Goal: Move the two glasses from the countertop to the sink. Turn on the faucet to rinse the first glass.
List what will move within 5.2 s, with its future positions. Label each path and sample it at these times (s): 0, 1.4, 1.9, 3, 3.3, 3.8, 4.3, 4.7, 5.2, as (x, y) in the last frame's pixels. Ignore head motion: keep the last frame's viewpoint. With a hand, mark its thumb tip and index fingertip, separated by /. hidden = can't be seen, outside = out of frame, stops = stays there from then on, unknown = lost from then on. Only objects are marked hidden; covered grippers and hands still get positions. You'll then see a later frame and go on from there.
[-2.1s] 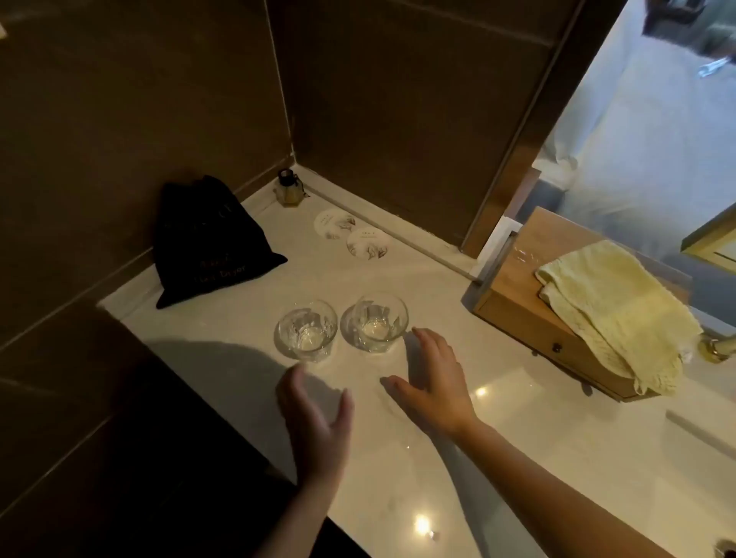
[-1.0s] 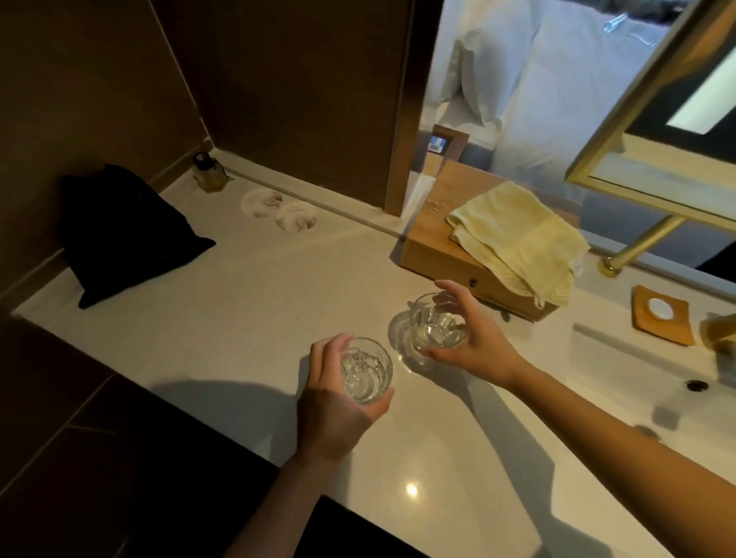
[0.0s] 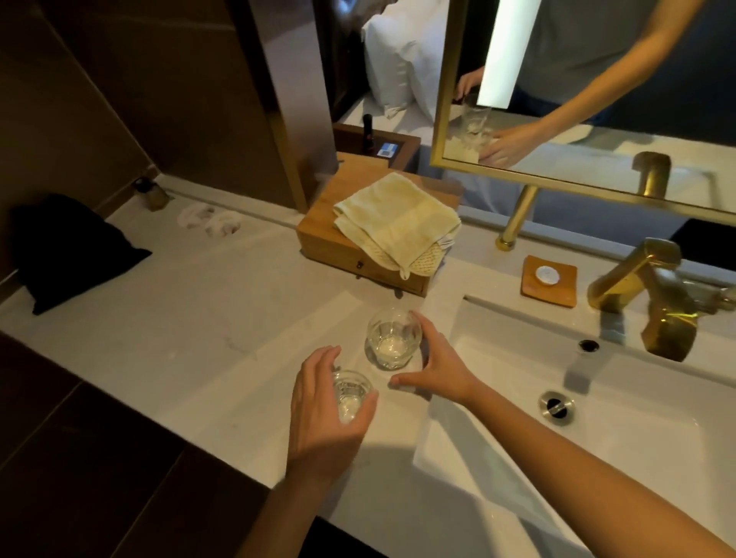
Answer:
clear drinking glass: (394, 338) (606, 447) (614, 406) (604, 384) (612, 377) (607, 393) (611, 386) (610, 389) (613, 398)
square gold faucet knob: (701, 299) (701, 299) (685, 303) (697, 304) stops
left hand: (377, 395)/(345, 347) (604, 429)/(611, 432) (615, 392)/(626, 398) (627, 385)/(640, 384) (631, 370)/(639, 373) (648, 415)/(650, 412) (635, 416)/(608, 364) (627, 414)/(612, 376) (647, 383)/(632, 386)
right hand: (384, 381)/(406, 313) (663, 462)/(649, 419) (665, 303)/(668, 281) (622, 353)/(583, 368) (629, 352)/(600, 358) (635, 369)/(579, 373) (684, 374)/(669, 372) (609, 393)/(594, 400) (646, 378)/(622, 392)

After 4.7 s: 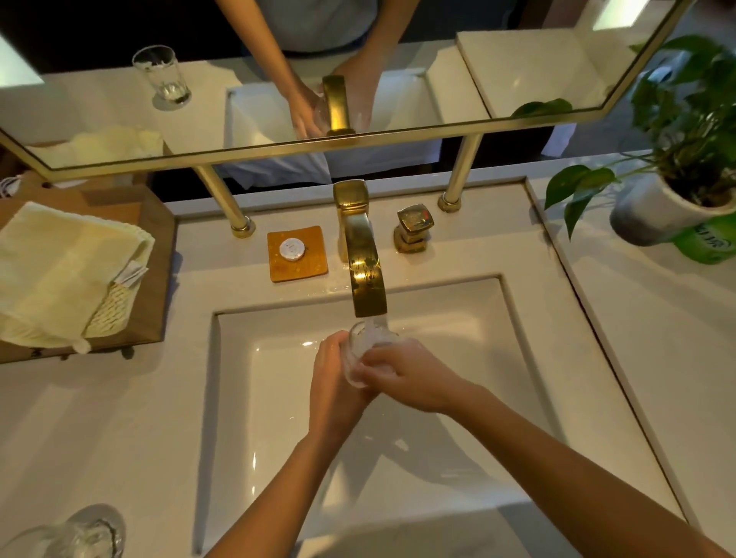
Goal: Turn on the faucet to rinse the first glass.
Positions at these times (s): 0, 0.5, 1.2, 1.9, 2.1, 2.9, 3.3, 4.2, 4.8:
clear drinking glass: (368, 350) (371, 358) (371, 358) (349, 342) (352, 338) (358, 358) (353, 353) (361, 359) (368, 355)
left hand: (387, 367)/(367, 335) (384, 335)/(385, 336) (362, 331)/(362, 336) (353, 327)/(360, 329) (328, 323)/(369, 339) (348, 335)/(358, 344) (341, 330)/(365, 346) (347, 335)/(372, 343) (368, 337)/(389, 341)
right hand: (352, 367)/(354, 372) (391, 325)/(373, 352) (372, 321)/(347, 343) (352, 338)/(341, 347) (355, 359)/(341, 356) (356, 336)/(348, 356) (351, 367)/(337, 365) (352, 362)/(358, 358) (412, 235)/(392, 209)

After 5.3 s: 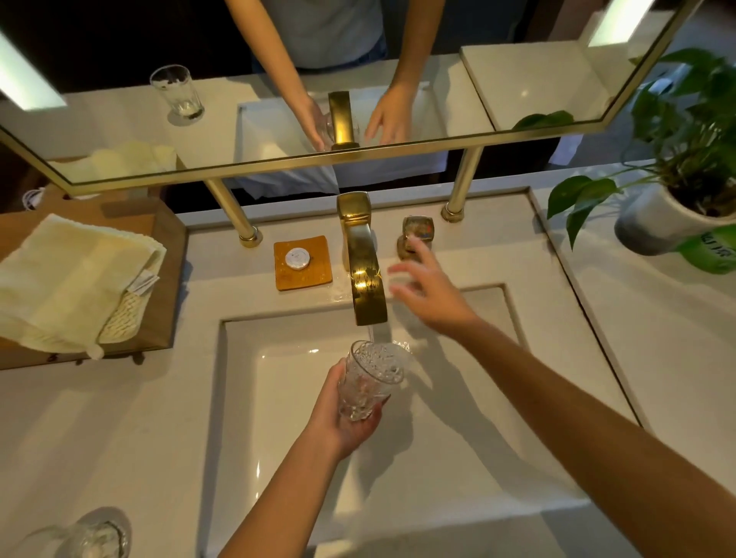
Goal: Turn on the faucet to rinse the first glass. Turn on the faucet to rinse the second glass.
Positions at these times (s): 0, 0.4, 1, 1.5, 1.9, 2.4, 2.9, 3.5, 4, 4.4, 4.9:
clear drinking glass: (370, 379) (359, 398) (392, 396) (502, 275) (516, 234) (525, 215) (532, 217) stops
clear drinking glass: (74, 542) (74, 542) (74, 542) (74, 542) (74, 542) (74, 542) (74, 542) (74, 542) (85, 536) (100, 520) (237, 437)
left hand: (367, 358)/(385, 361) (346, 385)/(355, 387) (380, 405)/(392, 402) (502, 294)/(494, 276) (525, 253)/(511, 229) (531, 234)/(515, 209) (501, 293)/(484, 247) (350, 456)/(317, 394) outside/(45, 540) outside (206, 470)/(227, 469)
right hand: (391, 283)/(387, 267) (373, 387)/(362, 402) (420, 383)/(410, 394) (524, 284)/(512, 275) (539, 240)/(526, 243) (541, 230)/(534, 224) (529, 265)/(528, 226) (356, 457)/(346, 391) outside/(131, 468) outside/(70, 545) (212, 468)/(217, 428)

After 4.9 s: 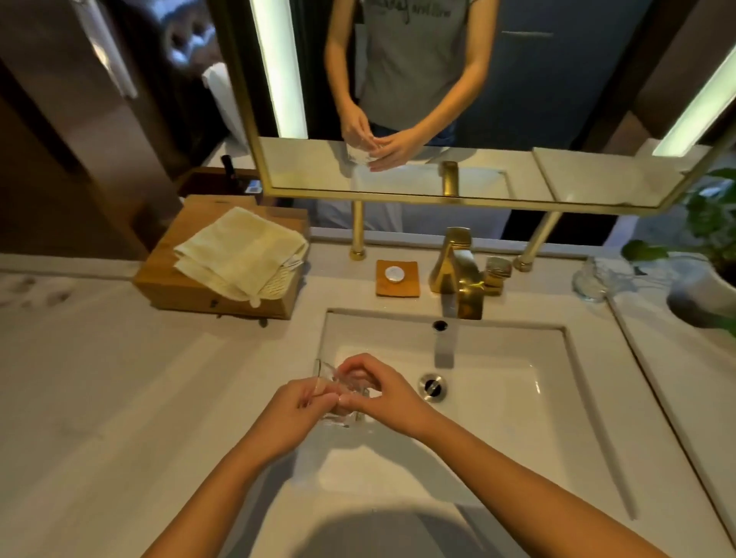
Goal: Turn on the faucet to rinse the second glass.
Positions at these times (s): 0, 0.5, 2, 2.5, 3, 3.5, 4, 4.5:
clear drinking glass: (340, 392) (453, 365) (449, 350) (447, 359) (446, 363) (441, 368) (436, 375) (457, 357)
left hand: (337, 395)/(351, 398) (448, 345)/(458, 351) (465, 332)/(455, 327) (475, 374)/(450, 337) (464, 380)/(448, 347) (461, 383)/(450, 354) (439, 346)/(452, 358) (445, 352)/(461, 356)
right hand: (337, 398)/(340, 373) (510, 277)/(512, 269) (473, 319)/(460, 331) (486, 332)/(474, 337) (429, 358)/(432, 362) (428, 359)/(428, 365) (456, 339)/(446, 345) (470, 336)/(462, 336)

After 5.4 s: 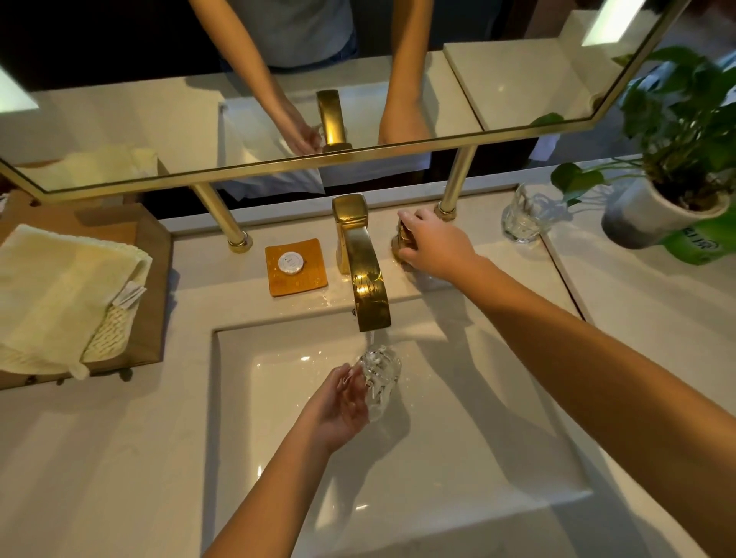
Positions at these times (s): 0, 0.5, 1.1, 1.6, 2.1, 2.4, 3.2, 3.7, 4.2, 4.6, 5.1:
clear drinking glass: (373, 380) (382, 405) (400, 445) (417, 409) (495, 364) (498, 293) (457, 236) (469, 234) stops
left hand: (355, 368)/(360, 373) (377, 396)/(389, 420) (364, 440)/(379, 464) (391, 443)/(403, 444) (500, 372)/(506, 374) (529, 309)/(526, 309) (488, 247)/(480, 253) (496, 242)/(487, 244) (552, 227)/(556, 198) (542, 235)/(547, 224) (515, 248)/(515, 216)
right hand: (399, 248)/(400, 208) (403, 409)/(389, 405) (375, 497)/(397, 431) (410, 465)/(416, 393) (497, 399)/(505, 351) (499, 325)/(509, 287) (466, 255)/(478, 233) (512, 260)/(518, 239) (524, 238)/(555, 211) (521, 237)/(544, 218) (521, 266)/(537, 249)

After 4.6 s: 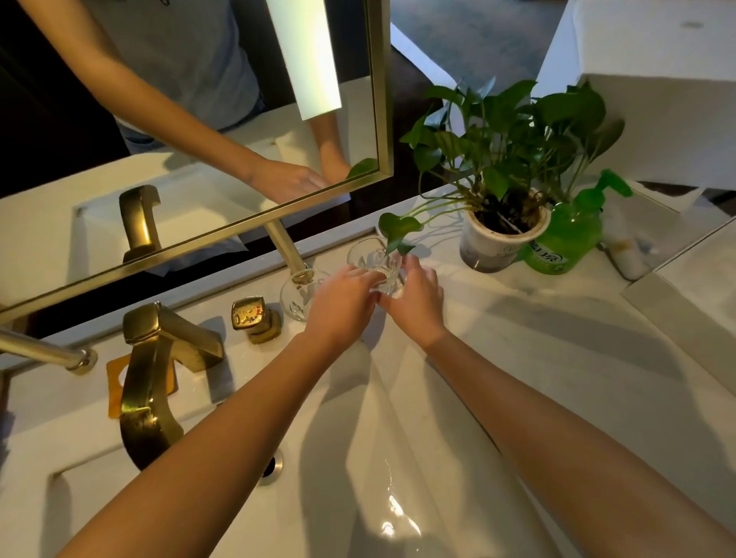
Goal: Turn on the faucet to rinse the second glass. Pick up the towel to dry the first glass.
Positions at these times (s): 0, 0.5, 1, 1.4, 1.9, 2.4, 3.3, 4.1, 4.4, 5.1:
clear drinking glass: (307, 297) (307, 297) (307, 297) (307, 297) (307, 297) (307, 297) (307, 297) (307, 297) (307, 297) (301, 351)
pale yellow towel: outside outside outside outside outside outside (15, 520) (250, 500) (235, 491) (250, 496)
left hand: (380, 289)/(386, 274) (342, 316)/(335, 281) (328, 361)/(308, 306) (268, 524)/(240, 442) outside outside outside outside/(145, 554) (136, 524)/(166, 521) (171, 497)/(200, 490)
right hand: (373, 288)/(396, 262) (374, 322)/(388, 299) (327, 380)/(325, 340) (308, 477)/(303, 412) outside/(69, 521) outside outside (232, 479)/(231, 464) (292, 354)/(337, 319) (277, 373)/(315, 337)

